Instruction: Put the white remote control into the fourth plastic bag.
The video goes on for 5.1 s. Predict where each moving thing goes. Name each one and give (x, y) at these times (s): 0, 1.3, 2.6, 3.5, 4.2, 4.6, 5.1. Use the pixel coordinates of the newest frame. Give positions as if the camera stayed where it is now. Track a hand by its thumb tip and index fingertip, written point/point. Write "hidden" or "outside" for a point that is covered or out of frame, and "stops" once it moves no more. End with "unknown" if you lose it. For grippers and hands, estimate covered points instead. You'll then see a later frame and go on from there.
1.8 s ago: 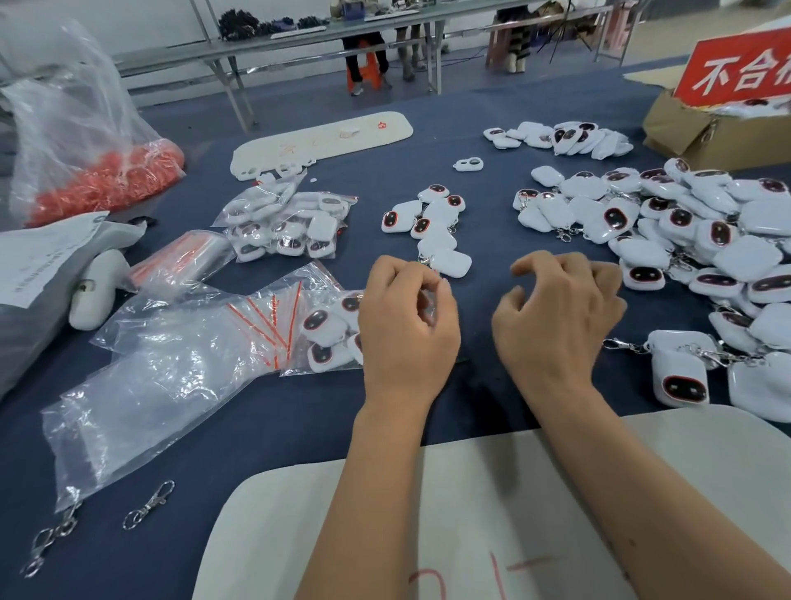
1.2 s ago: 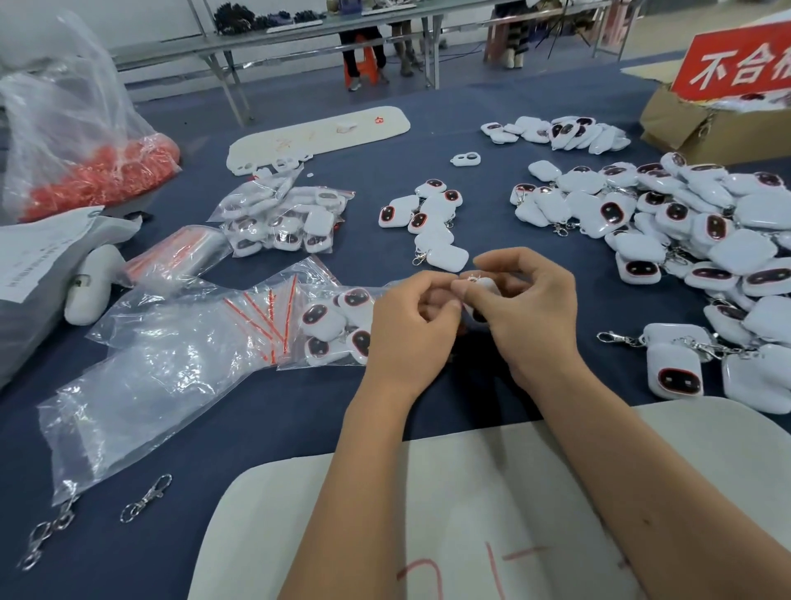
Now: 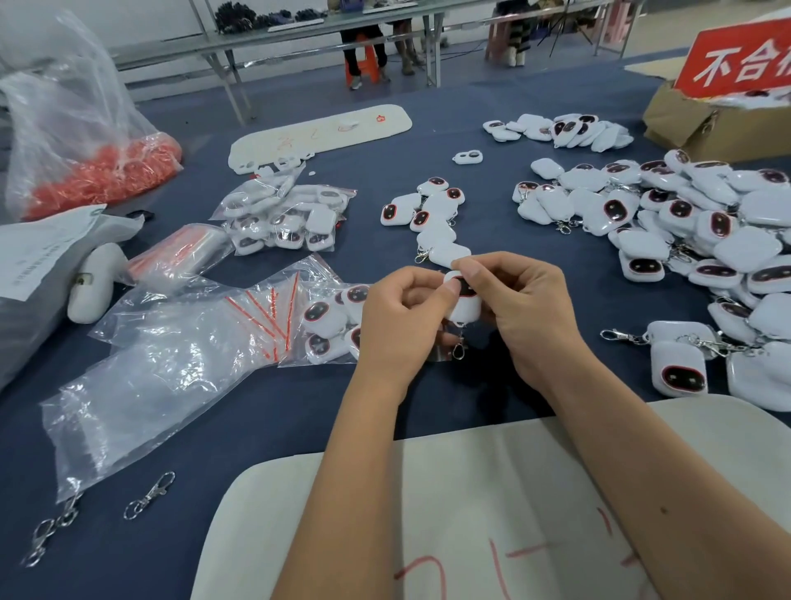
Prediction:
clear zip bag of white remotes: (352, 324) (352, 324) (344, 325) (343, 320) (350, 321) (371, 321) (367, 325)
white remote control with keychain: (461, 298) (454, 290) (478, 261) (434, 279) hidden hidden hidden
white remote control with keychain: (643, 244) (643, 244) (643, 244) (643, 244) (643, 244) (589, 253) (531, 262)
left hand: (450, 282)/(450, 289) (451, 297)/(446, 287) (437, 285)/(428, 290) (415, 268)/(420, 270) (433, 278)/(438, 277) (467, 310)/(475, 307) (453, 309)/(467, 300)
right hand: (463, 263)/(456, 271) (462, 277)/(452, 275) (470, 273)/(475, 267) (425, 295)/(421, 288) (432, 299)/(411, 309) (598, 265)/(607, 235) (541, 252)/(535, 248)

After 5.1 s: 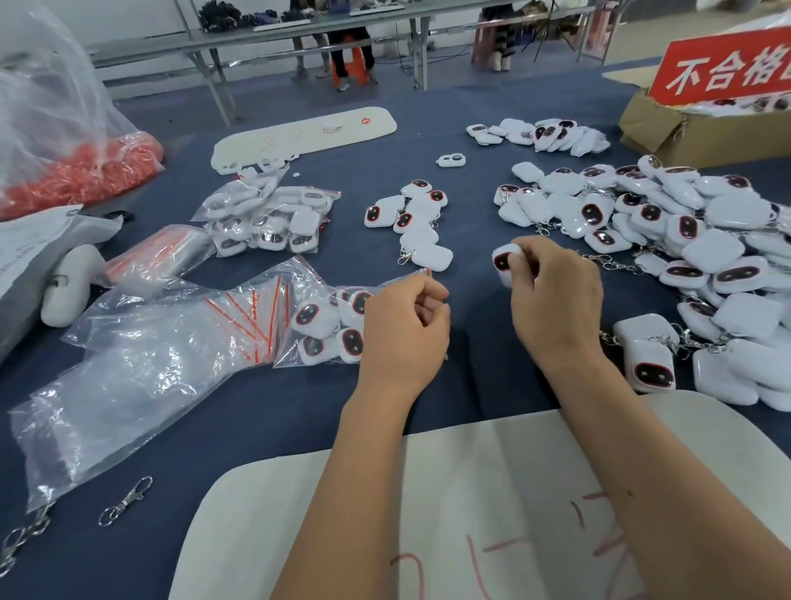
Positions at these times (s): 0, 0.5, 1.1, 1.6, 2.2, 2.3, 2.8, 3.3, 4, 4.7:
clear zip bag of white remotes: (350, 325) (338, 326) (338, 326) (338, 326) (338, 326) (338, 326) (327, 324) (323, 322) (325, 322) (338, 325)
white remote control with keychain: (509, 264) (441, 293) (441, 294) (437, 291) (441, 292) (438, 287) (446, 273) (445, 267) hidden hidden
left hand: (434, 309)/(448, 301) (425, 278)/(435, 273) (426, 281)/(434, 276) (424, 280)/(432, 274) (429, 278)/(434, 272) (427, 276)/(433, 269) (402, 274)/(406, 278) (395, 295)/(406, 311) (400, 263)/(401, 282) (417, 279)/(422, 281)
right hand: (520, 253)/(514, 249) (449, 279)/(436, 277) (449, 280)/(435, 279) (444, 283)/(435, 279) (444, 285)/(442, 282) (443, 283)/(439, 274) (442, 290)/(447, 281) (454, 274)/(452, 254) (423, 321)/(391, 329) (491, 289)/(467, 281)

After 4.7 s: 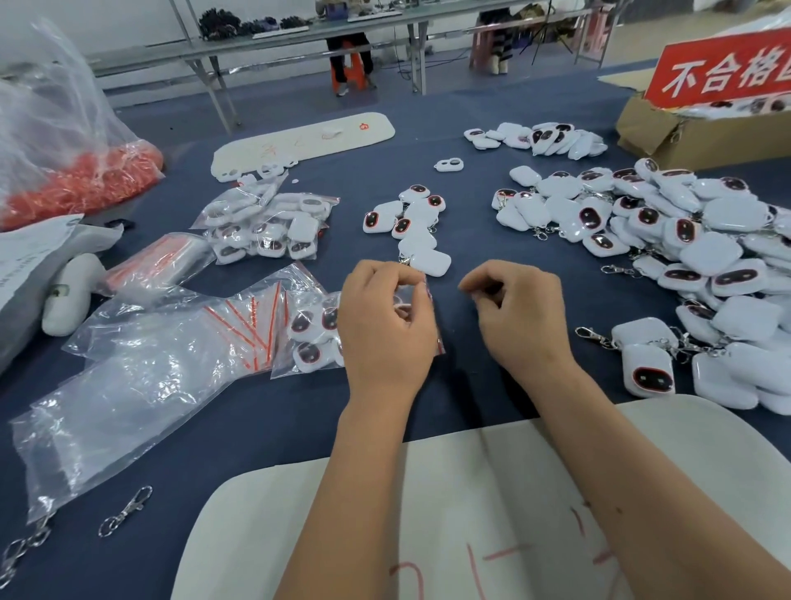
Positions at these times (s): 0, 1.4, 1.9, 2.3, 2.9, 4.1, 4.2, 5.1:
clear zip bag of white remotes: (336, 332) (333, 330) (333, 330) (333, 330) (330, 329) (309, 340) (309, 342) (421, 320)
white remote control with keychain: hidden (430, 294) (437, 300) (438, 301) (444, 281) (412, 294) hidden hidden
left hand: (415, 286)/(419, 287) (423, 279)/(417, 270) (428, 290)/(430, 277) (431, 292)/(435, 281) (404, 287)/(405, 284) (379, 261)/(381, 261) (368, 247)/(366, 252) (440, 314)/(434, 288)
right hand: (489, 294)/(465, 286) (448, 294)/(437, 272) (447, 291)/(437, 292) (447, 292)/(438, 292) (445, 292)/(444, 283) (425, 298)/(396, 293) (436, 264)/(423, 267) (451, 249)/(437, 249)

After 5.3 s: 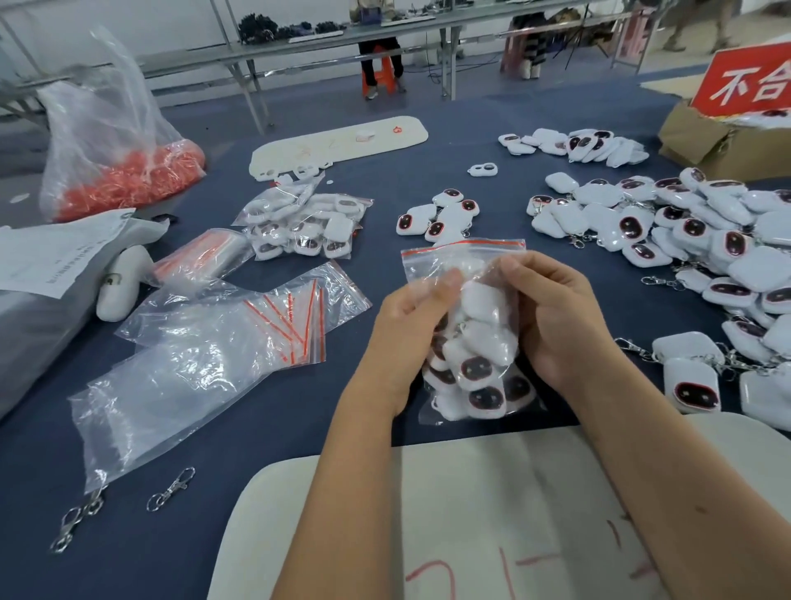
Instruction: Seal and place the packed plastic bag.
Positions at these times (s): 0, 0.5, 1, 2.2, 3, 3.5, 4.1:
clear zip bag of white remotes: (472, 334) (486, 358) (483, 371) (484, 360) (487, 355) (472, 348) (452, 342)
left hand: (465, 278)/(467, 307) (433, 279)/(452, 300) (448, 292)/(452, 296) (436, 301)/(438, 303) (433, 294)/(435, 304) (424, 282)/(433, 282) (376, 282)/(379, 273)
right hand: (496, 268)/(490, 277) (500, 268)/(495, 292) (464, 292)/(459, 296) (497, 274)/(496, 285) (496, 269)/(492, 284) (469, 282)/(454, 298) (445, 300)/(442, 316)

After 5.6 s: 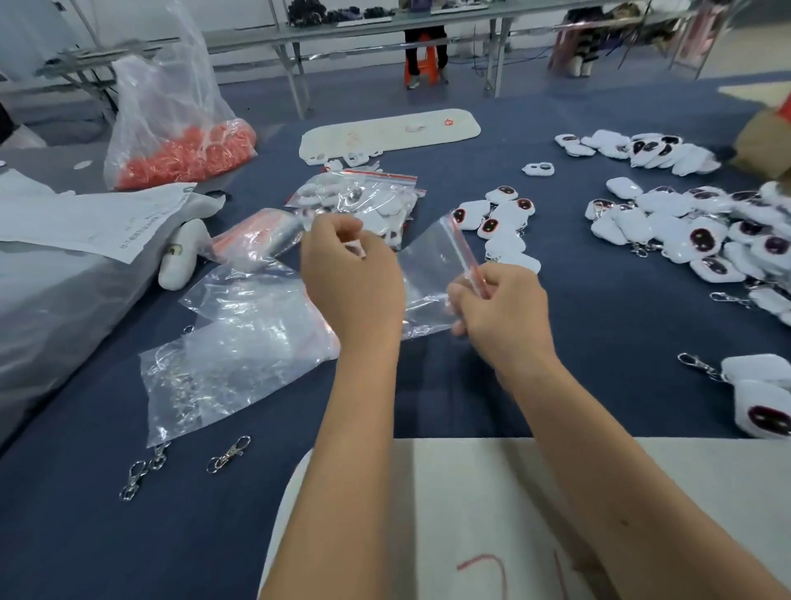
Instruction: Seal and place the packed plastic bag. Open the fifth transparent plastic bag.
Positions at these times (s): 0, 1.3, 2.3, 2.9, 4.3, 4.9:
empty clear zip bag with red strip: (426, 282) (469, 335) (498, 332) (478, 326) (492, 336) (464, 335)
left hand: (358, 238)/(361, 224) (512, 314)/(521, 316) (501, 309)/(479, 330) (438, 309)/(436, 283) (500, 297)/(488, 280) (547, 283)/(528, 296)
right hand: (462, 294)/(456, 303) (523, 310)/(517, 321) (576, 316)/(566, 329) (557, 333)/(578, 306) (555, 317)/(539, 317) (579, 306)/(549, 312)

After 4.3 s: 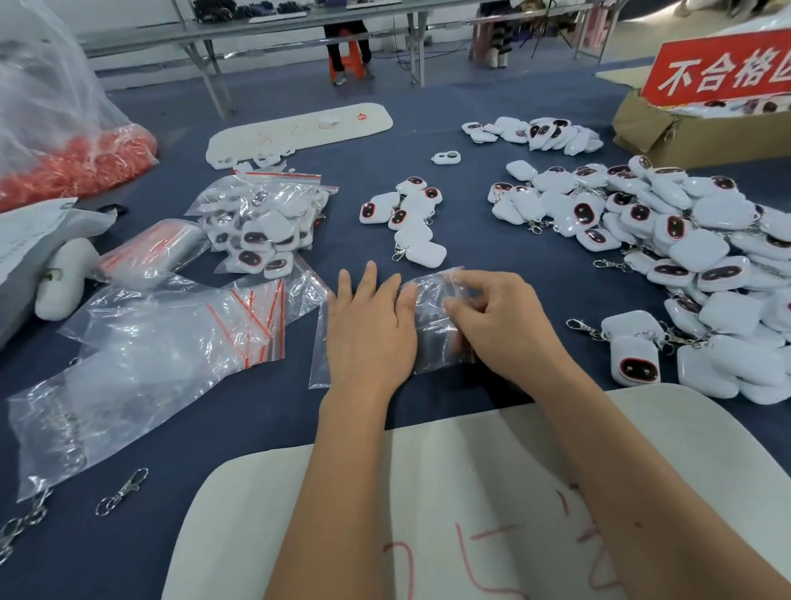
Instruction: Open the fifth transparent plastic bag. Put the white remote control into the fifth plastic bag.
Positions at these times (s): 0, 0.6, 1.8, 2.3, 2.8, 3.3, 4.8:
empty clear zip bag with red strip: (402, 325) (368, 328) (335, 345) stops
white remote control with keychain: (635, 360) (635, 360) hidden (460, 293) (456, 293) (443, 290) (477, 219)
white remote control with keychain: (632, 327) (632, 327) (564, 267) (555, 274) (555, 274) (555, 274) (429, 293)
left hand: (404, 286)/(396, 271) (438, 268)/(422, 283) (393, 287)/(382, 295) (407, 267)/(412, 276) (428, 292)/(427, 268) (422, 278)/(430, 287) (428, 284)/(432, 279)
right hand: (455, 299)/(442, 301) (474, 286)/(447, 295) (503, 287)/(535, 280) (423, 303)/(447, 283) (425, 319)/(436, 276) (429, 311)/(432, 284) (428, 311)/(434, 260)

